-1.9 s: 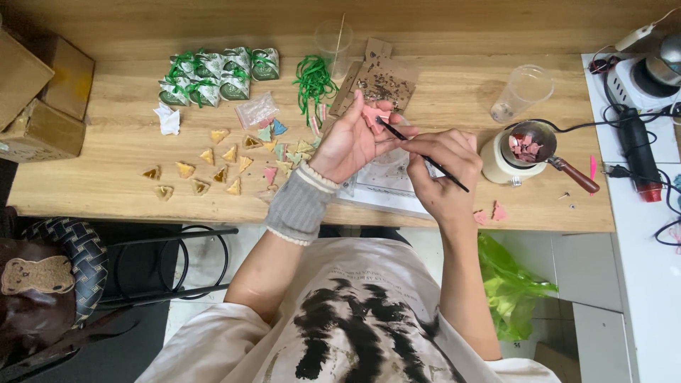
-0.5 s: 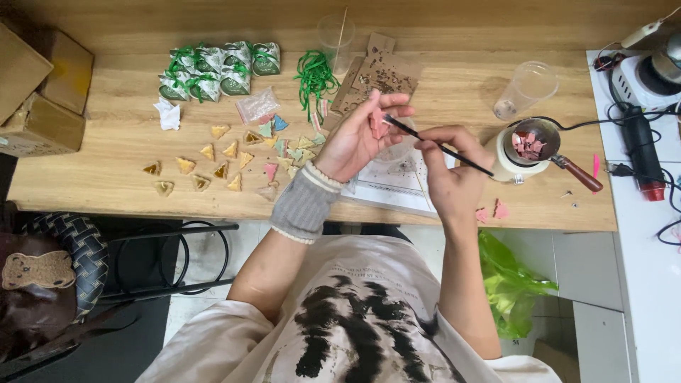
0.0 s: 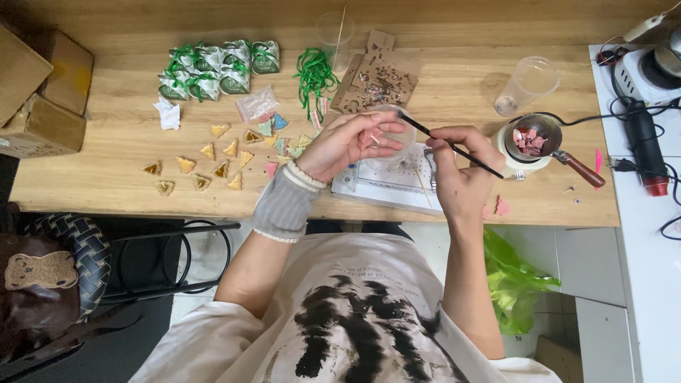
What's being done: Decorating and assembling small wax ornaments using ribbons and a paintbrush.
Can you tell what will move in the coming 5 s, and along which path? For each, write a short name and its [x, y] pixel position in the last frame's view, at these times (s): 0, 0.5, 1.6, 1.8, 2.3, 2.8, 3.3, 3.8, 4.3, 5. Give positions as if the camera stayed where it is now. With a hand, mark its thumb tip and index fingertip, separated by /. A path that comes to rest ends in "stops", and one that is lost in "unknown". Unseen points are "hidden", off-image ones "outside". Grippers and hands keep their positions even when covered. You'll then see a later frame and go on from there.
pink wax tree ornament: [370, 137] [368, 138] hidden hidden [358, 107] [362, 106] [365, 106] [366, 108] [365, 104] [375, 125]
thin black paintbrush: [449, 145] [444, 150] [439, 148] [452, 151] [415, 146] [417, 149] [412, 161] [410, 164] [406, 157] [441, 153]
left hand: [372, 117]/[396, 114] [373, 117]/[394, 114] [375, 124]/[391, 108] [376, 118]/[391, 106] [332, 76]/[366, 96] [340, 77]/[364, 93] [337, 78]/[359, 104] [341, 81]/[363, 97] [339, 77]/[364, 95] [377, 94]/[396, 104]
right hand: [441, 141]/[438, 135] [435, 147]/[428, 140] [433, 147]/[427, 142] [441, 150]/[434, 147] [407, 141]/[408, 133] [411, 146]/[407, 138] [400, 164]/[394, 158] [401, 164]/[393, 157] [399, 158]/[396, 145] [433, 149]/[439, 145]

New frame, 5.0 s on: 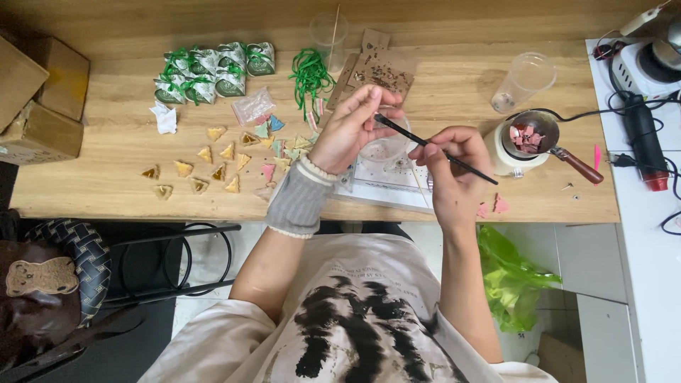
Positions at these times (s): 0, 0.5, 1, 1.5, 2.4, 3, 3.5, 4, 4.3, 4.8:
thin black paintbrush: [436, 150] [422, 161] [416, 170] [419, 159] [436, 158] [413, 165] [430, 158] [443, 143] stops
left hand: [371, 92]/[390, 101] [377, 94]/[392, 100] [375, 93]/[391, 96] [364, 87]/[397, 96] [371, 105]/[401, 97] [360, 97]/[390, 87] [373, 124]/[400, 86] [387, 152]/[404, 90] [386, 151]/[399, 79] [389, 148]/[392, 74]
right hand: [429, 146]/[434, 142] [415, 154]/[411, 154] [406, 162]/[406, 165] [414, 153]/[413, 152] [432, 150]/[427, 151] [408, 159]/[408, 156] [421, 157]/[420, 154] [429, 144]/[429, 139] [429, 143]/[430, 138] [433, 142]/[434, 134]

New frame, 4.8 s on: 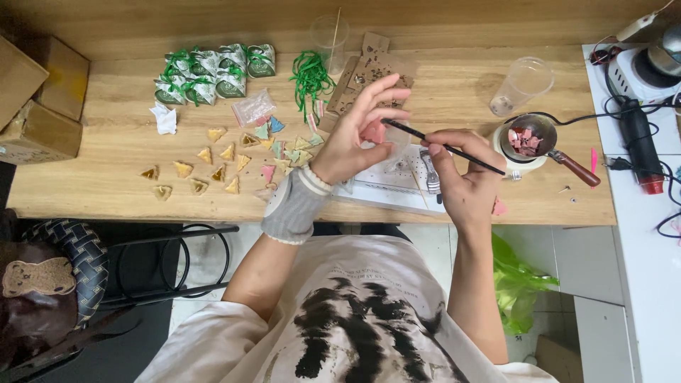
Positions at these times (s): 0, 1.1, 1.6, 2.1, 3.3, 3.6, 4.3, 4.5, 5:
pink wax tree ornament: [373, 132] [357, 117] [362, 112] [363, 114] [364, 124] stops
thin black paintbrush: [444, 147] [429, 151] [425, 160] [426, 165] [407, 154] [408, 164] [417, 167] [425, 156] [429, 170]
left hand: [392, 150]/[395, 77] [331, 89]/[349, 104] [336, 87]/[350, 106] [334, 89]/[353, 105] [355, 87]/[379, 92] [357, 87]/[380, 104] [372, 89]/[380, 109] [362, 88]/[367, 110] [366, 90]/[391, 83]
right hand: [435, 144]/[436, 137] [421, 151]/[416, 145] [410, 158]/[408, 155] [414, 162]/[409, 160] [405, 157]/[401, 146] [408, 165]/[401, 157] [413, 169]/[406, 162] [424, 155]/[417, 151] [422, 163]/[413, 161]

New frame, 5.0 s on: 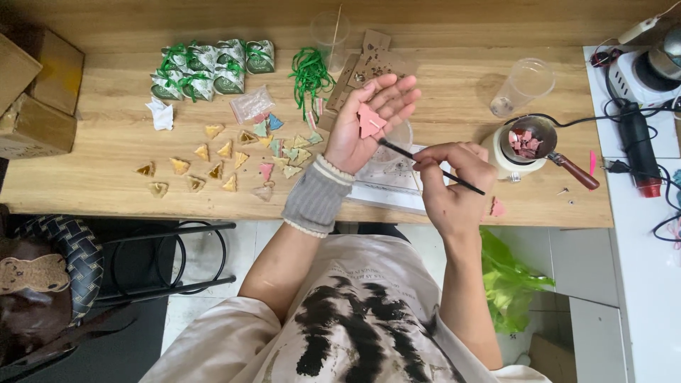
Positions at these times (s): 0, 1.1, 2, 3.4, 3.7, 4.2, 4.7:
pink wax tree ornament: [370, 122] [329, 143] [357, 139] [365, 139] stops
thin black paintbrush: [431, 167] [470, 168] [424, 148] [428, 148] stops
wide silver-handled brush: hidden [435, 167] [375, 162] stops
left hand: [368, 85]/[393, 79] [313, 107]/[339, 105] [351, 105]/[382, 106] [359, 105]/[392, 106] stops
right hand: [424, 159]/[416, 158] [428, 168]/[452, 164] [385, 173]/[387, 158] [388, 174]/[392, 159] stops

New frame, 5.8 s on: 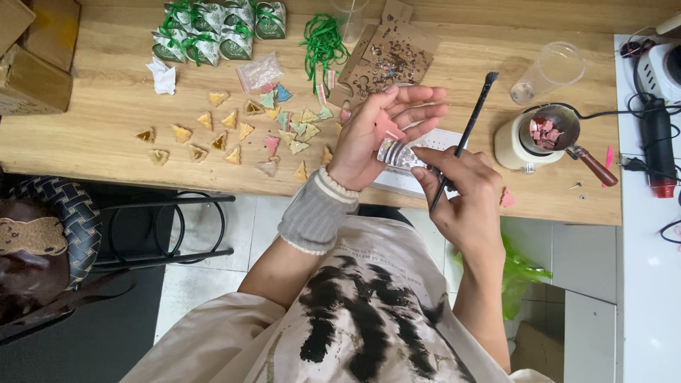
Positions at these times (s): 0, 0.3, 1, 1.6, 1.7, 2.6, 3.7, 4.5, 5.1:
pink wax tree ornament: [387, 128] [388, 127] [368, 122] [370, 119] [375, 115] [401, 107] [394, 101] [400, 100] [371, 96]
thin black paintbrush: [462, 143] [460, 140] [511, 144] [515, 141] [522, 128] [450, 133] [467, 148] [443, 142] [475, 111]
wide silver-handled brush: [404, 157] [404, 155] [477, 141] [451, 155] stops
left hand: [390, 86]/[428, 93] [391, 86]/[429, 94] [352, 79]/[388, 82] [354, 80]/[387, 80] [364, 75]/[396, 76] [405, 63]/[433, 66] [389, 54]/[423, 58] [392, 60]/[425, 61] [346, 52]/[382, 47]
right hand: [412, 170]/[417, 153] [411, 167]/[415, 150] [477, 146]/[484, 142] [516, 144]/[517, 122] [566, 142]/[540, 106] [473, 131]/[458, 124] [477, 139]/[461, 139] [449, 140]/[439, 138] [464, 125]/[461, 117]

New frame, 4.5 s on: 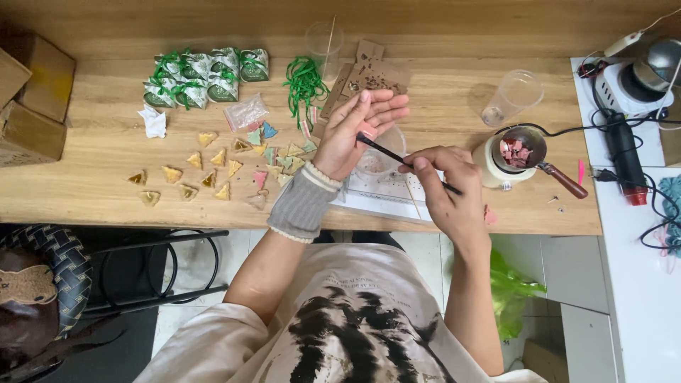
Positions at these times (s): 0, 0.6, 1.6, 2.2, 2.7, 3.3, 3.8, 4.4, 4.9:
pink wax tree ornament: [366, 131] [342, 128] [299, 159] [252, 212] [250, 216] [246, 221] [246, 221] hidden hidden
thin black paintbrush: [410, 165] [435, 136] [327, 142] [394, 120] [439, 122] [547, 136] [521, 143] [440, 166] [449, 177]
yellow wax tree ornament: hidden hidden hidden [305, 186] [305, 186] hidden hidden [295, 134] [324, 151]
left hand: [360, 95]/[390, 94] [320, 89]/[352, 83] [301, 160]/[308, 147] [251, 207]/[250, 205] [247, 194]/[249, 190] [305, 199]/[306, 177] [304, 191]/[294, 176] [280, 142]/[293, 129] [320, 169]/[316, 128]
right hand: [414, 162]/[406, 161] [427, 148]/[424, 141] [318, 178]/[325, 158] [367, 154]/[385, 137] [411, 150]/[430, 137] [514, 156]/[535, 141] [497, 160]/[509, 147] [442, 186]/[444, 168] [457, 193]/[458, 188]

